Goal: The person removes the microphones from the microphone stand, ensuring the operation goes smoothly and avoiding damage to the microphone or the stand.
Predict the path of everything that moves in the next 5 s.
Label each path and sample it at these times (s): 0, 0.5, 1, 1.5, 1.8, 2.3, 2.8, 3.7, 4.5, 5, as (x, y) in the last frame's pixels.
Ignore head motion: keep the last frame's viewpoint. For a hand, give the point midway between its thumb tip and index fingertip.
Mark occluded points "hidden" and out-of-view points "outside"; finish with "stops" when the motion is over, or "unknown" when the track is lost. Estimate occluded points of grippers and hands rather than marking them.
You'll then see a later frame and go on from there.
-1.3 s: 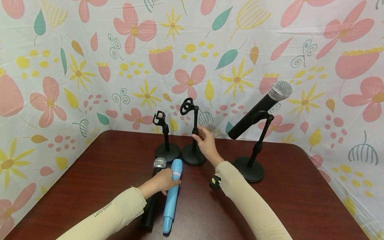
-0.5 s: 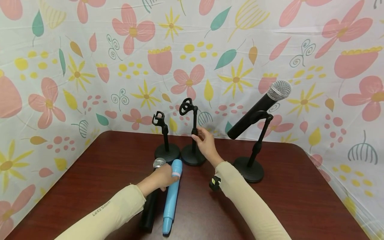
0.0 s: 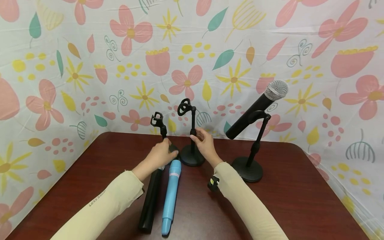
left hand: (181, 147) (185, 120) (192, 103) (195, 100) (196, 101) (196, 102) (196, 102) (196, 110) (196, 120) (196, 119)

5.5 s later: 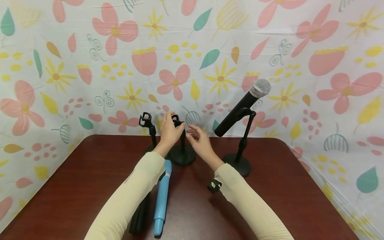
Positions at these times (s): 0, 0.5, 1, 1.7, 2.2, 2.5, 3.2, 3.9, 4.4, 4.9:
black microphone stand with ring clip: (243, 144) (243, 144) (243, 144) (243, 144) (243, 144) (243, 144) (243, 144) (243, 143) (238, 143) (227, 139)
black microphone with silver mesh head: (244, 107) (244, 107) (244, 107) (244, 107) (244, 107) (244, 107) (244, 107) (244, 107) (236, 106) (225, 100)
left hand: (185, 117) (186, 118) (190, 117) (193, 119) (195, 120) (200, 120) (211, 122) (227, 120) (226, 120) (220, 113)
right hand: (193, 130) (200, 128) (209, 127) (229, 131) (256, 125) (263, 126) (250, 136) (248, 141) (242, 140) (231, 137)

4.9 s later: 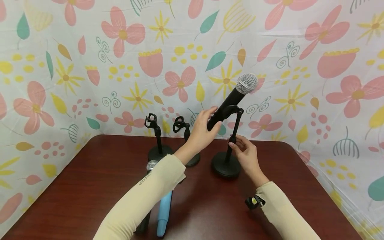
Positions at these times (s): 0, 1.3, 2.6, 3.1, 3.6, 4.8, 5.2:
black microphone stand with ring clip: (232, 141) (215, 142) (215, 143) (219, 139) (221, 137) (220, 134) (219, 134)
black microphone with silver mesh head: (231, 102) (205, 104) (199, 112) (192, 116) (193, 125) (194, 158) (191, 168)
left hand: (226, 115) (212, 104) (206, 104) (206, 108) (202, 115) (201, 142) (199, 151)
right hand: (237, 139) (218, 141) (219, 142) (223, 138) (225, 136) (224, 133) (223, 133)

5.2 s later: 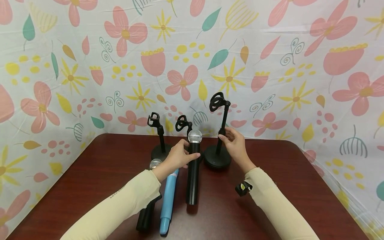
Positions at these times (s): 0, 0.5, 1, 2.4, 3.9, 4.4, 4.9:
black microphone with silver mesh head: (193, 167) (192, 177) (192, 187) (191, 195) stops
left hand: (201, 150) (199, 160) (196, 164) (197, 173) (197, 150) (212, 124) (220, 107)

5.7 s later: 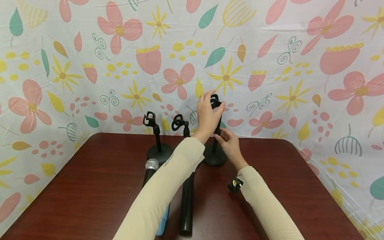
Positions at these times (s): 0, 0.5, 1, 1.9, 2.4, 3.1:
left hand: (227, 96) (227, 98) (226, 99) (225, 106) (224, 116) (223, 119)

